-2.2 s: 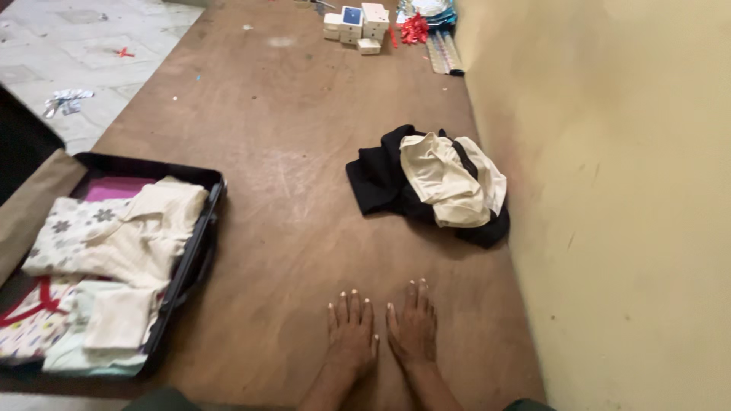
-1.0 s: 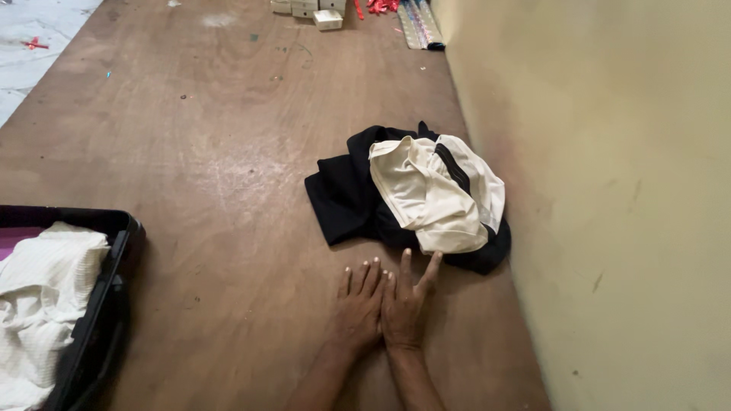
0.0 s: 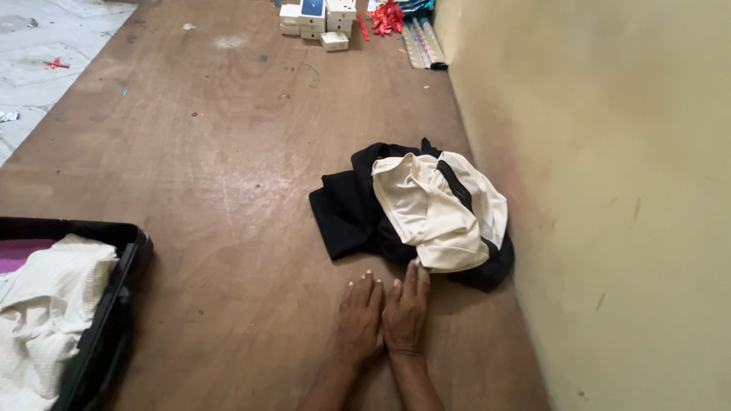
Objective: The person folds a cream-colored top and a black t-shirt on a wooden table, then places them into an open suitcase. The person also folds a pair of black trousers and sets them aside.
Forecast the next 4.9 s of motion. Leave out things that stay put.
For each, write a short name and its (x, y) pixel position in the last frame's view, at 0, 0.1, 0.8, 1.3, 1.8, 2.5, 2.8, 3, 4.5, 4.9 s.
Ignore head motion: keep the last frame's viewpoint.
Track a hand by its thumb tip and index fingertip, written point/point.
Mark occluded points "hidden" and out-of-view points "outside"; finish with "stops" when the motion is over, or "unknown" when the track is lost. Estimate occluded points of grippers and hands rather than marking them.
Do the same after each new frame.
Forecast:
cream top with black stripe: (440, 211) (443, 214) (409, 250) (397, 339) (390, 345) (389, 399) outside (318, 397) (334, 376) (335, 373)
left hand: (382, 314)/(378, 282) (378, 310)/(374, 280) (344, 404)/(331, 366) outside outside outside outside outside/(122, 406) outside/(196, 409) outside
right hand: (399, 281)/(416, 260) (398, 287)/(408, 269) outside/(338, 392) outside outside outside outside outside outside outside

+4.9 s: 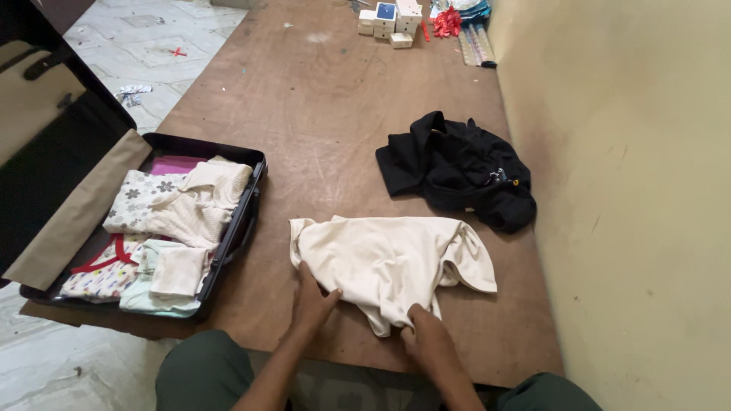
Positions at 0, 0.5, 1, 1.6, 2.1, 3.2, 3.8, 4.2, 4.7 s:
cream top with black stripe: (388, 260) (392, 259) (394, 258) (401, 260) (388, 246) (408, 91) (386, 253) (393, 257) (400, 242)
left hand: (339, 292)/(301, 261) (332, 253)/(306, 228) (397, 318)/(382, 268) (343, 239)/(341, 231) (296, 242)/(292, 233) (173, 34)/(174, 23) (259, 329)/(264, 310) (230, 315)/(238, 305) (281, 207)/(266, 187)
right hand: (407, 328)/(412, 318) (455, 268)/(449, 269) (419, 275)/(421, 268) (451, 298)/(448, 286) (500, 270)/(499, 255) (632, 174)/(625, 162) (523, 332)/(513, 323) (544, 365)/(541, 360) (532, 283)/(547, 285)

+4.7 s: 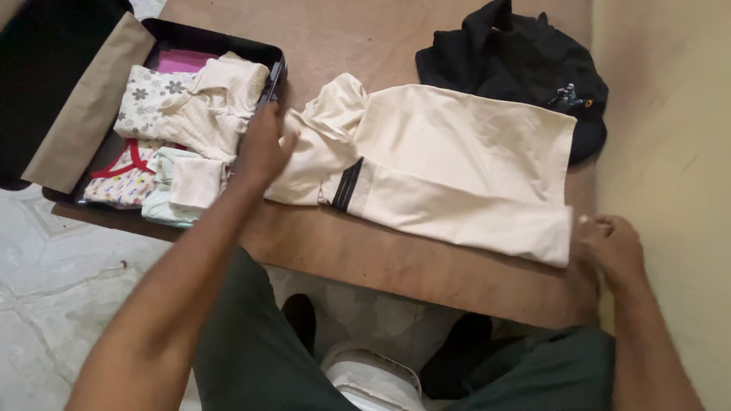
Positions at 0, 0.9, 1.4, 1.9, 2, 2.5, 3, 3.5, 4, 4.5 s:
cream top with black stripe: (434, 171) (437, 165) (440, 195) (440, 194) (442, 194) (446, 195) (444, 189) (450, 196) (450, 198) (424, 186)
left hand: (296, 127)/(278, 102) (290, 189)/(277, 183) (268, 208)/(266, 194) (291, 218)/(288, 211) (283, 214)/(284, 212) (308, 190)/(303, 167) (305, 141)/(305, 137) (288, 233)/(277, 211) (272, 213)/(273, 209) (325, 221)/(302, 185)
right hand: (584, 222)/(601, 224) (541, 251)/(552, 256) (585, 275)/(616, 255) (463, 251)/(484, 238) (465, 250)/(485, 236) (466, 249)/(487, 236) (464, 245)/(486, 246) (465, 245)/(487, 247) (469, 248)/(491, 248) (463, 247)/(484, 245)

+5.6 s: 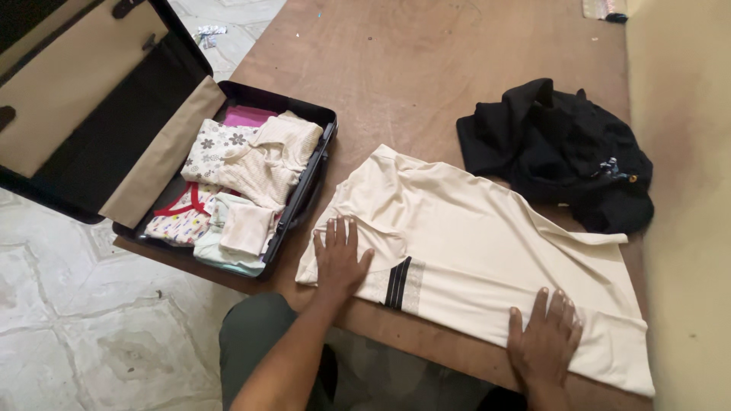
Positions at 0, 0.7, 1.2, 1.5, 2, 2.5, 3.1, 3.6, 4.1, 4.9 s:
cream top with black stripe: (471, 253) (459, 255) (457, 256) (454, 254) (456, 258) (470, 253) (474, 257) (472, 259) (478, 277) (481, 286)
left hand: (372, 250)/(350, 218) (360, 255)/(342, 224) (417, 294)/(410, 259) (417, 293)/(410, 258) (415, 294)/(409, 259) (384, 179)/(381, 153) (389, 160)/(391, 152) (343, 183)/(347, 182) (332, 237)/(344, 229) (333, 210)/(335, 206)
right hand: (515, 310)/(548, 289) (509, 312)/(543, 290) (438, 314)/(465, 284) (572, 325)/(619, 317) (545, 310)/(582, 302) (597, 254)/(606, 232) (609, 249)/(613, 239) (661, 290)/(668, 292) (578, 320)/(580, 306) (385, 257)/(384, 246)

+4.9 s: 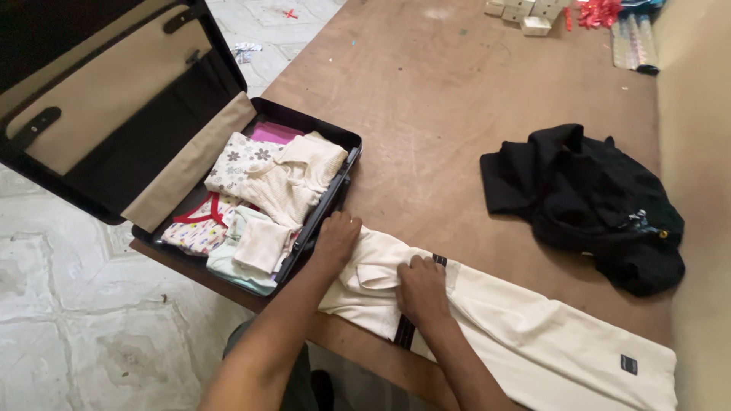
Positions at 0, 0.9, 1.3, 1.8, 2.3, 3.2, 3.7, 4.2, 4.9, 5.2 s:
cream top with black stripe: (497, 325) (498, 325) (480, 313) (483, 318) (486, 318) (485, 320) (479, 318) (476, 318) (466, 313) (466, 314)
left hand: (352, 232)/(355, 228) (371, 218)/(362, 200) (359, 214)/(342, 192) (354, 206)/(351, 201) (364, 221)/(348, 191) (412, 268)/(415, 234) (411, 288)/(407, 250) stops
right hand: (401, 285)/(402, 274) (373, 315)/(374, 308) (479, 299)/(479, 284) (544, 287)/(550, 286) (448, 323)/(457, 295) (422, 313)/(435, 285) (538, 316)/(577, 302) (583, 329)/(620, 316) (621, 367)/(666, 385) (621, 368)/(656, 371)

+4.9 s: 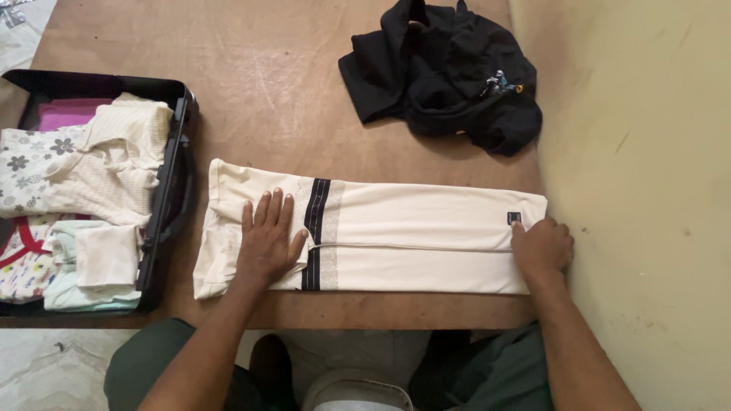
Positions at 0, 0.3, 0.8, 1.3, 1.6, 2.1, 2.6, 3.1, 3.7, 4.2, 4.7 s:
cream top with black stripe: (371, 235) (371, 236) (367, 235) (365, 232) (339, 233) (335, 231) (342, 230) (329, 233) (346, 234) (351, 233) (299, 225)
left hand: (304, 232)/(286, 196) (305, 233)/(286, 197) (435, 259)/(430, 222) (431, 247)/(426, 220) (410, 231)/(399, 209) (411, 241)/(412, 213) (410, 247)/(410, 216) (398, 254)/(402, 226) (312, 274)/(293, 233) (310, 272)/(298, 243) (208, 242)/(236, 240)
right hand: (514, 225)/(550, 225) (514, 227)/(540, 217) (519, 229)/(549, 224) (506, 209)/(520, 193) (415, 244)/(422, 223) (419, 243)/(426, 215) (420, 220)/(440, 190) (429, 283)/(451, 257) (460, 264)/(481, 266) (469, 255)/(489, 248) (240, 265)/(238, 241)

